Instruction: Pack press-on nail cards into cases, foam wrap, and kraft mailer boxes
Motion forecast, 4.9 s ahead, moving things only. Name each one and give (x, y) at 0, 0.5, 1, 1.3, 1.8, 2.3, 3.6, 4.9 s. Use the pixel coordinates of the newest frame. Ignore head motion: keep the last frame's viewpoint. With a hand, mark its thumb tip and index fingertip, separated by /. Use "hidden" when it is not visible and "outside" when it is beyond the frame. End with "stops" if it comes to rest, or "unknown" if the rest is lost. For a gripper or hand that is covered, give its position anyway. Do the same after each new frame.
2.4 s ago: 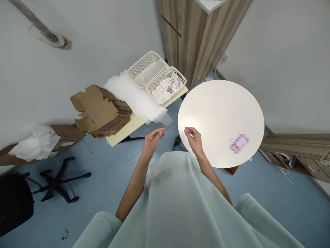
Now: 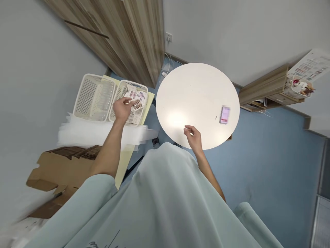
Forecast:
card of brown press-on nails: (136, 105) (186, 125) (192, 129) (190, 130) (186, 130) (180, 134) (172, 131) (171, 130)
left hand: (137, 101)/(133, 101) (187, 122)/(183, 119) (193, 127)/(191, 122) (191, 128)/(188, 121) (184, 127)/(180, 122) (176, 130)/(179, 121) (167, 126)/(166, 123) (171, 129)/(166, 116)
right hand: (184, 128)/(184, 127) (189, 125)/(189, 123) (195, 131)/(193, 128) (193, 131)/(190, 131) (190, 133)/(190, 135) (186, 135)/(185, 138) (177, 133)/(178, 132) (174, 133)/(176, 136)

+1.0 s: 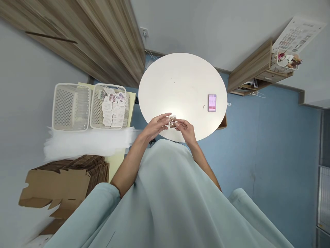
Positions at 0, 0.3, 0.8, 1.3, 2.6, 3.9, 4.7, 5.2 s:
card of brown press-on nails: (172, 122) (170, 123) (165, 123) (158, 128) (148, 126) (146, 125) stops
left hand: (171, 119)/(173, 115) (170, 120)/(169, 114) (163, 121)/(161, 117) (151, 125)/(157, 116) (142, 123)/(144, 120) (145, 124)/(142, 113) (152, 126)/(146, 112) (141, 118)/(154, 118)
right hand: (175, 123)/(175, 120) (172, 124)/(172, 124) (170, 126)/(172, 128) (164, 129)/(166, 131) (153, 127)/(158, 127) (150, 129)/(155, 132) (148, 129)/(153, 133) (145, 137)/(149, 113)

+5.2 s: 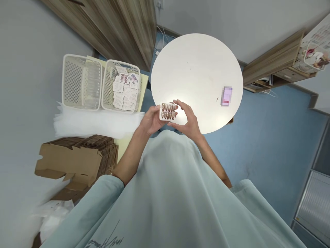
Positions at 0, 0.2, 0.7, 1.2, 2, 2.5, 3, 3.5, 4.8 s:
left hand: (163, 103)/(173, 105) (166, 103)/(175, 106) (167, 109)/(163, 101) (161, 109)/(160, 104) (120, 109)/(120, 102) (101, 105)/(87, 99) (105, 102)/(92, 95) (103, 102)/(83, 95) (186, 121)/(182, 103)
right hand: (165, 123)/(171, 99) (167, 122)/(171, 100) (169, 114)/(169, 98) (166, 113)/(165, 101) (144, 110)/(145, 93) (118, 111)/(117, 91) (122, 111)/(121, 93) (127, 114)/(120, 95) (180, 122)/(180, 104)

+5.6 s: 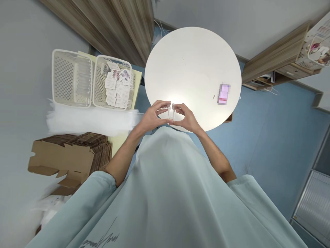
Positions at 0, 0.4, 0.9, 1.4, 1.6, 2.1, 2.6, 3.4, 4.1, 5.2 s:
card of brown press-on nails: (160, 110) (160, 110) (160, 110) (160, 110) (160, 110) (160, 110) (163, 107) (166, 109) (166, 112) (165, 118)
clear hinged plastic case: (171, 112) (167, 113) (159, 109) (166, 107) (172, 112) (160, 113) (133, 113) (140, 110) (167, 108) (165, 110)
left hand: (175, 122)/(173, 103) (168, 113)/(168, 101) (164, 116)/(158, 98) (154, 112)/(158, 109) (162, 120)/(160, 110) (156, 115)/(157, 109) (129, 114)/(128, 111) (137, 111)/(137, 108) (162, 108)/(164, 105) (161, 110)/(163, 107)
right hand: (166, 124)/(169, 106) (163, 125)/(165, 102) (163, 116)/(165, 110) (175, 105)/(172, 105) (175, 104)/(172, 105) (167, 105)/(165, 106) (164, 110)/(168, 104) (170, 108)/(172, 109) (166, 108)/(173, 109) (165, 114)/(166, 116)

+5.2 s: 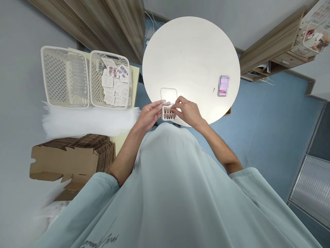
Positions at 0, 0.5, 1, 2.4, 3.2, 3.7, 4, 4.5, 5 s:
card of brown press-on nails: (169, 113) (167, 114) (167, 117) (169, 107) (162, 103) stops
clear hinged plastic case: (169, 104) (167, 105) (167, 108) (169, 107) (162, 103) stops
left hand: (166, 104)/(167, 101) (163, 105)/(164, 102) (162, 108)/(164, 105) (162, 105)/(161, 98) (158, 107)/(157, 104) (158, 109)/(159, 105) (157, 110)/(157, 106) (146, 127)/(145, 123) (106, 153)/(102, 150)
right hand: (169, 108)/(170, 110) (169, 99)/(171, 101) (170, 86)/(172, 94) (171, 113)/(174, 114) (165, 107)/(166, 109) (166, 108)/(166, 110) (167, 109)/(167, 109) (169, 111)/(169, 112) (147, 124)/(146, 123)

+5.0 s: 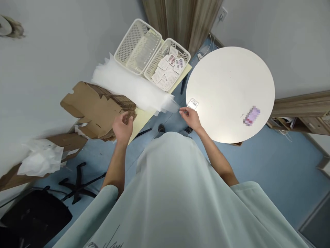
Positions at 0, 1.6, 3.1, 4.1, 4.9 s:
flat kraft mailer box: (91, 110) (70, 106) (216, 108) stops
left hand: (132, 117)/(129, 113) (67, 118)/(74, 111) (207, 123)/(211, 124) (199, 120)/(203, 115) (198, 117)/(203, 113)
right hand: (180, 111)/(178, 111) (127, 127)/(123, 122) (223, 124)/(221, 122) (218, 127)/(219, 125) (219, 113)/(223, 109)

